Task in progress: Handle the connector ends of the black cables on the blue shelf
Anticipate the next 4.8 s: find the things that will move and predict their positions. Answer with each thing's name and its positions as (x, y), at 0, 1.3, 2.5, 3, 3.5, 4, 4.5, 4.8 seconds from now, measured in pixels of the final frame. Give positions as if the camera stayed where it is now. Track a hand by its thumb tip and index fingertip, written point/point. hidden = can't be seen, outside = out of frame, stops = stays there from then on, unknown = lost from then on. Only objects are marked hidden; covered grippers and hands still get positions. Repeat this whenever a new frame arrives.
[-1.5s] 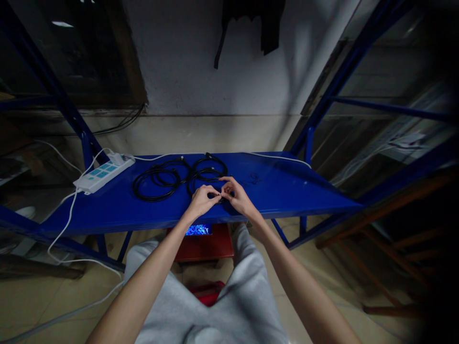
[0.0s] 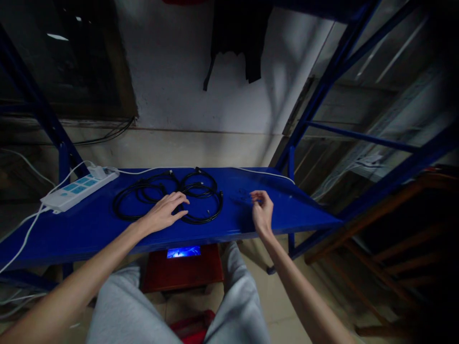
thin twist tie: (247, 195) (247, 195) (243, 188) (244, 178) (218, 186) (208, 194) (204, 201) (204, 204)
left hand: (187, 211)/(190, 206) (205, 206)/(193, 210) (207, 209)/(202, 211) (207, 210)/(202, 210) (192, 213)/(192, 205) (204, 212)/(203, 208) (200, 208)/(200, 206) (198, 207)/(199, 206)
right hand: (254, 203)/(251, 195) (253, 192)/(249, 190) (242, 187)/(247, 190) (242, 176)/(244, 180) (220, 185)/(216, 187) (210, 192)/(210, 196) (206, 200)/(206, 204) (205, 201)/(207, 204)

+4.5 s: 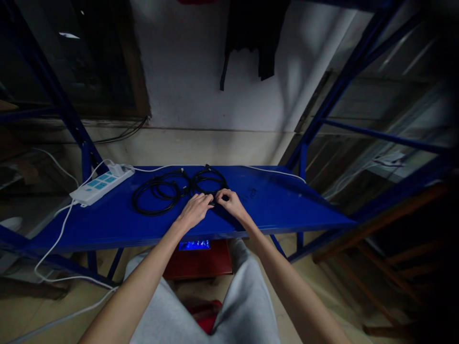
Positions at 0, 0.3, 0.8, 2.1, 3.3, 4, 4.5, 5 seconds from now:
left hand: (212, 205)/(212, 204) (210, 204)/(211, 203) (208, 204)/(211, 202) (212, 205)/(211, 203) (204, 200)/(205, 201) stops
right hand: (218, 198)/(218, 201) (217, 198)/(219, 202) (214, 198)/(214, 199) (214, 196)/(219, 200) (216, 206)/(211, 188) (212, 204)/(213, 199) (214, 204)/(213, 200) (211, 206)/(211, 197)

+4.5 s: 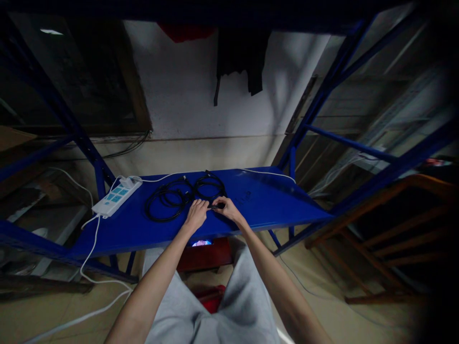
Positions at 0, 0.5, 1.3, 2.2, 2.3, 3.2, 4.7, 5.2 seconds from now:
left hand: (206, 207)/(208, 209) (206, 209)/(207, 210) (209, 210)/(211, 209) (207, 208)/(210, 208) (208, 208)/(210, 208) (209, 210)/(211, 209) (208, 210)/(210, 209) (215, 214)/(211, 208)

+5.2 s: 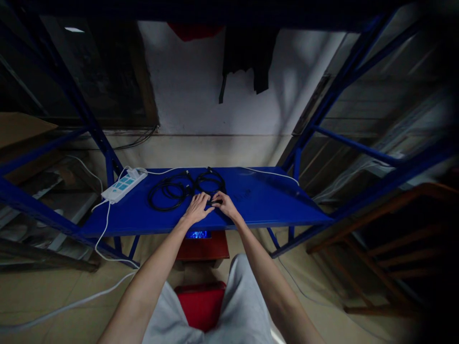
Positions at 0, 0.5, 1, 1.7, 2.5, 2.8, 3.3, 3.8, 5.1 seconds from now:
left hand: (213, 207)/(211, 201) (213, 207)/(211, 204) (212, 208)/(210, 203) (214, 210)/(206, 210) (213, 211)/(212, 210) (212, 209)/(211, 211) (210, 206)/(209, 207) stops

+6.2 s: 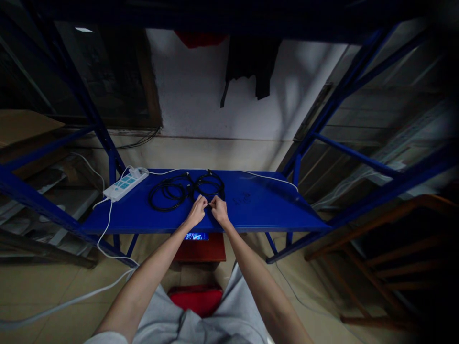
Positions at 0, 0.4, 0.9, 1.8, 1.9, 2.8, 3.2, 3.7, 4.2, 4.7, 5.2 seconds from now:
right hand: (212, 204)/(212, 204) (210, 200)/(210, 203) (210, 202)/(208, 205) (205, 205)/(207, 202) (206, 204)/(207, 201) (207, 204)/(207, 203) (207, 204)/(207, 203) (205, 204)/(203, 201) (204, 204)/(204, 204) (207, 204)/(205, 201) (211, 204)/(208, 199)

